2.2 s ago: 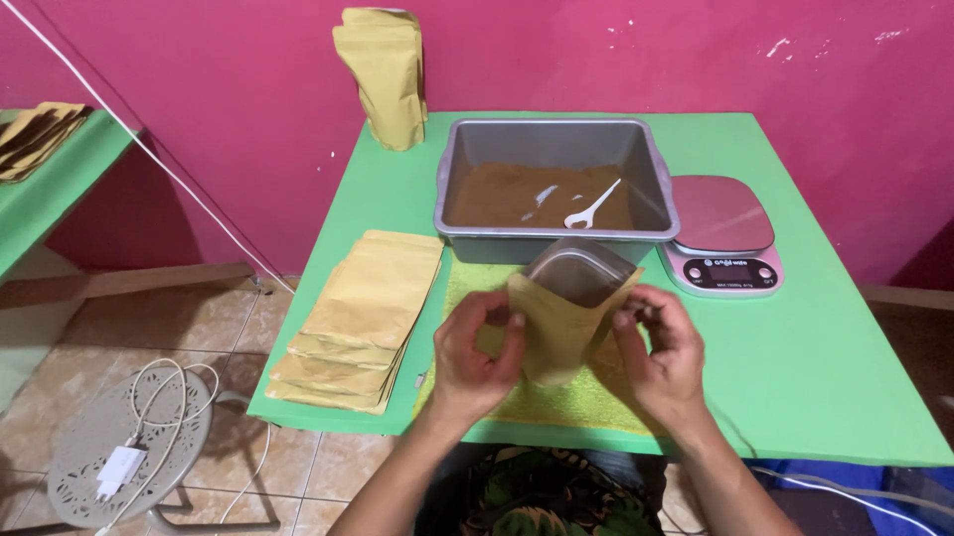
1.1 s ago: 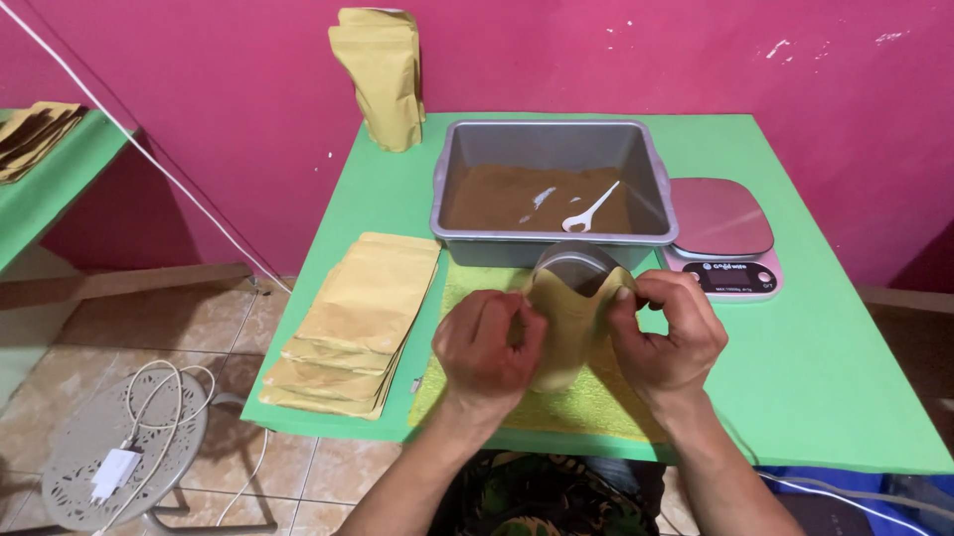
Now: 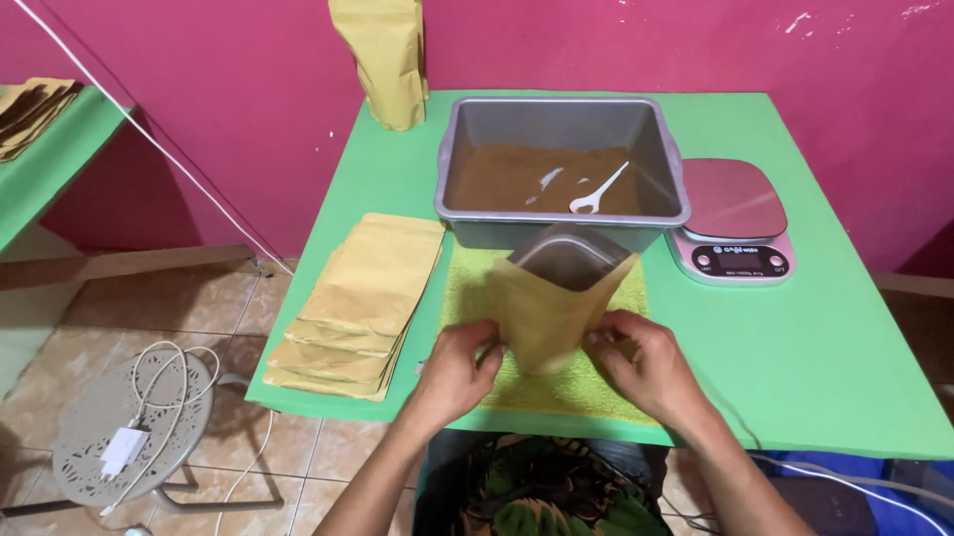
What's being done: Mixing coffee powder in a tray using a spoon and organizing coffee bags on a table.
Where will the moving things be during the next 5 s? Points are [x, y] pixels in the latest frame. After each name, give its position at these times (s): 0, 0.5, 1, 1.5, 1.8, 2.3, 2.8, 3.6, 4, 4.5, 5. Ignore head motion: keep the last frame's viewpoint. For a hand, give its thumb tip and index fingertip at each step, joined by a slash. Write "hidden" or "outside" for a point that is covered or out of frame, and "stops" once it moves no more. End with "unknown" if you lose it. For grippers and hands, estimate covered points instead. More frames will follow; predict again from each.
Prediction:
yellow kraft coffee pouch: [558, 301] [563, 320] [568, 307] [567, 318] [564, 315] [647, 241] [568, 310] [568, 318] [564, 317] [561, 324] [554, 324]
left hand: [501, 347]/[502, 348] [508, 360]/[511, 353] [506, 359]/[508, 360] [509, 358]/[506, 358] [529, 384]/[514, 313] [574, 360]/[561, 265] [549, 382]/[532, 301] [575, 298]/[564, 217] [564, 299]/[549, 211] [569, 294]/[561, 237] [562, 291]/[550, 259]
right hand: [595, 339]/[584, 336] [600, 357]/[594, 351] [589, 357]/[592, 360] [586, 358]/[578, 343] [577, 382]/[588, 312] [582, 360]/[600, 291] [571, 388]/[590, 289] [586, 298]/[618, 194] [588, 292]/[612, 205] [583, 296]/[602, 206] [585, 289]/[606, 249]

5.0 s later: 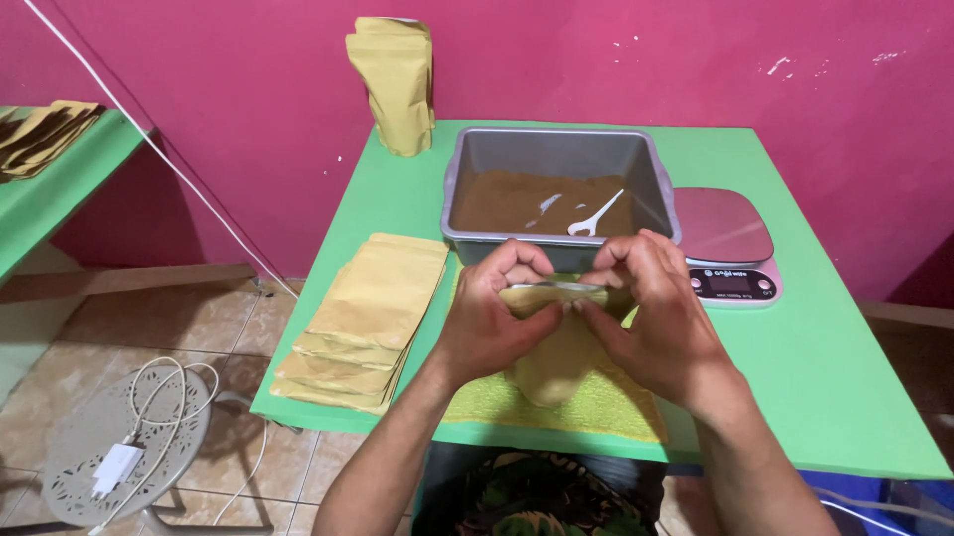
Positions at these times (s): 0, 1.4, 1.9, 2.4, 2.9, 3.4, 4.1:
left hand: [562, 311]/[551, 281] [564, 295]/[533, 265] [552, 310]/[529, 258] [531, 306]/[506, 272] [527, 303]/[512, 276] [523, 306]/[485, 266] [545, 310]/[513, 251]
right hand: [584, 310]/[603, 273] [623, 292]/[670, 273] [627, 300]/[669, 273] [627, 302]/[670, 275] [558, 302]/[546, 267] [540, 307]/[537, 274] [570, 305]/[567, 270]

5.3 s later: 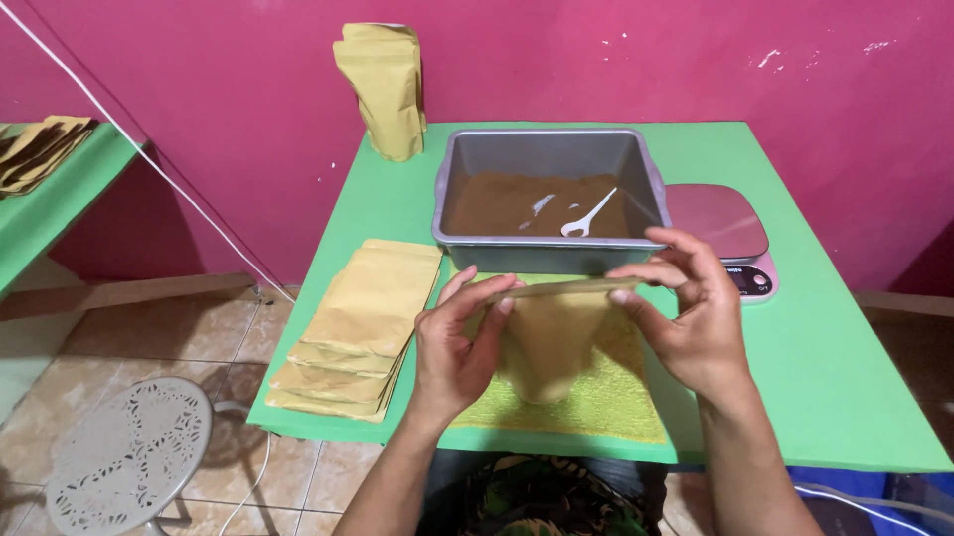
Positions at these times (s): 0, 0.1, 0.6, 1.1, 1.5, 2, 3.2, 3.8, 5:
yellow kraft coffee pouch: [555, 337] [557, 339] [551, 337] [551, 348] [552, 351] [553, 341] [339, 266] [379, 130] [366, 114]
left hand: [509, 305]/[517, 281] [521, 313]/[517, 270] [542, 302]/[555, 288] [500, 316]/[541, 292] [504, 323]/[527, 308] [511, 329]/[519, 309] [399, 353]/[316, 272] [395, 194]/[374, 152] [401, 168]/[355, 165]
right hand: [607, 300]/[645, 237] [598, 304]/[636, 232] [584, 304]/[605, 241] [626, 314]/[602, 284] [638, 323]/[635, 270] [618, 322]/[612, 301] [519, 406]/[524, 332] [529, 407]/[533, 352] [525, 417]/[532, 359]

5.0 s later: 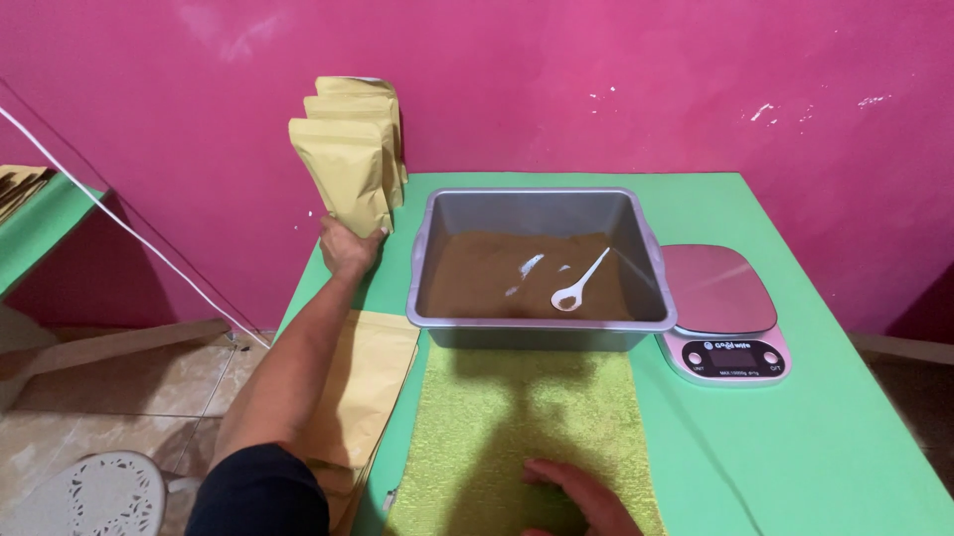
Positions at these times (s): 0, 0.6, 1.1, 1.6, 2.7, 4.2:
yellow kraft coffee pouch: [347, 176] [345, 175] [342, 195] stops
left hand: [385, 227]/[337, 225] [391, 224]/[338, 208] [567, 261]/[560, 185] [581, 254]/[568, 198] [599, 412]/[607, 386] [581, 421]/[572, 399]
right hand: [522, 535]/[530, 462] [530, 524]/[531, 461] [551, 307]/[558, 256] [557, 260]/[559, 272] [548, 438]/[572, 405] [535, 466]/[541, 431]

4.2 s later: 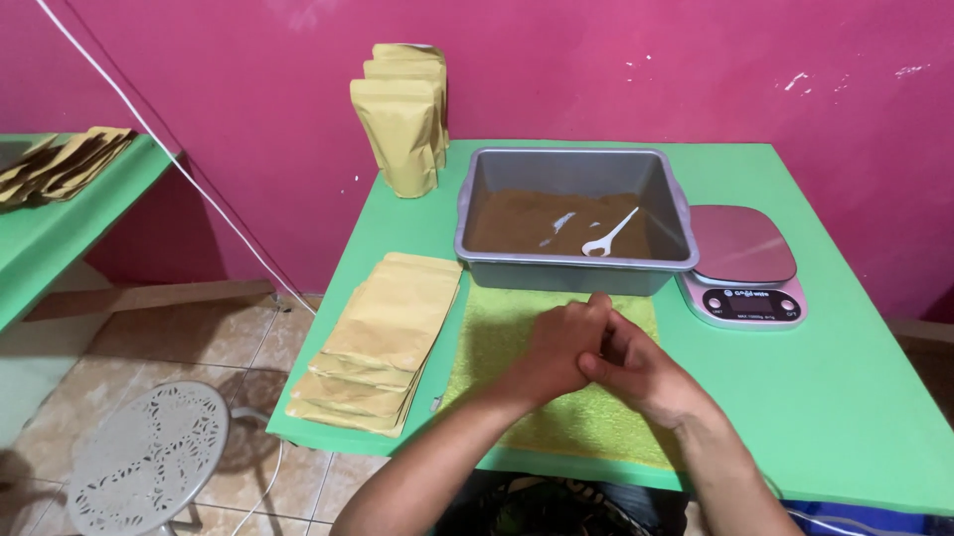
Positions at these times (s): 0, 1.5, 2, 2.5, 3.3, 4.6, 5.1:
white plastic spoon: [610, 237] [610, 237] [610, 237] [610, 237] [610, 237] [507, 148] [491, 161]
left hand: [604, 344]/[597, 325] [537, 219]/[529, 200] [534, 213]/[526, 199] [544, 214]/[528, 206] [539, 196]/[531, 211] [507, 138]/[501, 149] [514, 137]/[508, 158]
right hand: [564, 364]/[570, 339] [585, 177]/[592, 207] [564, 211]/[563, 210] [542, 222]/[546, 181] [595, 196]/[594, 192] [524, 201]/[523, 209] [515, 238]/[517, 231]

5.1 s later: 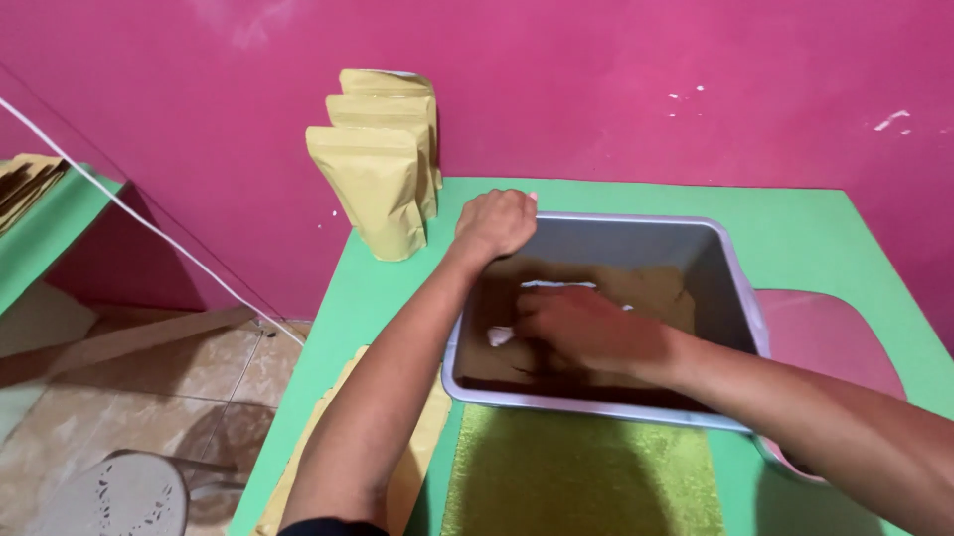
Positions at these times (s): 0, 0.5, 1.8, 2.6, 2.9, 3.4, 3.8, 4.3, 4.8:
white plastic spoon: [504, 335] [545, 330] [515, 322] [504, 263] [532, 244] [573, 239] [639, 243] [690, 271] [619, 253]
left hand: [529, 197]/[521, 216] [529, 195]/[522, 215] [532, 161]/[547, 184] [533, 165]/[545, 188] [524, 160]/[544, 180] [539, 178]/[539, 205] [549, 188]/[538, 211] [559, 198]/[542, 219] [552, 188]/[542, 213]
right hand: [532, 350]/[534, 337] [564, 336]/[571, 361] [545, 323]/[545, 335] [526, 292]/[527, 300] [530, 275]/[537, 286] [571, 260]/[575, 267] [646, 276]/[652, 287] [674, 285]/[683, 292] [636, 268]/[636, 281]

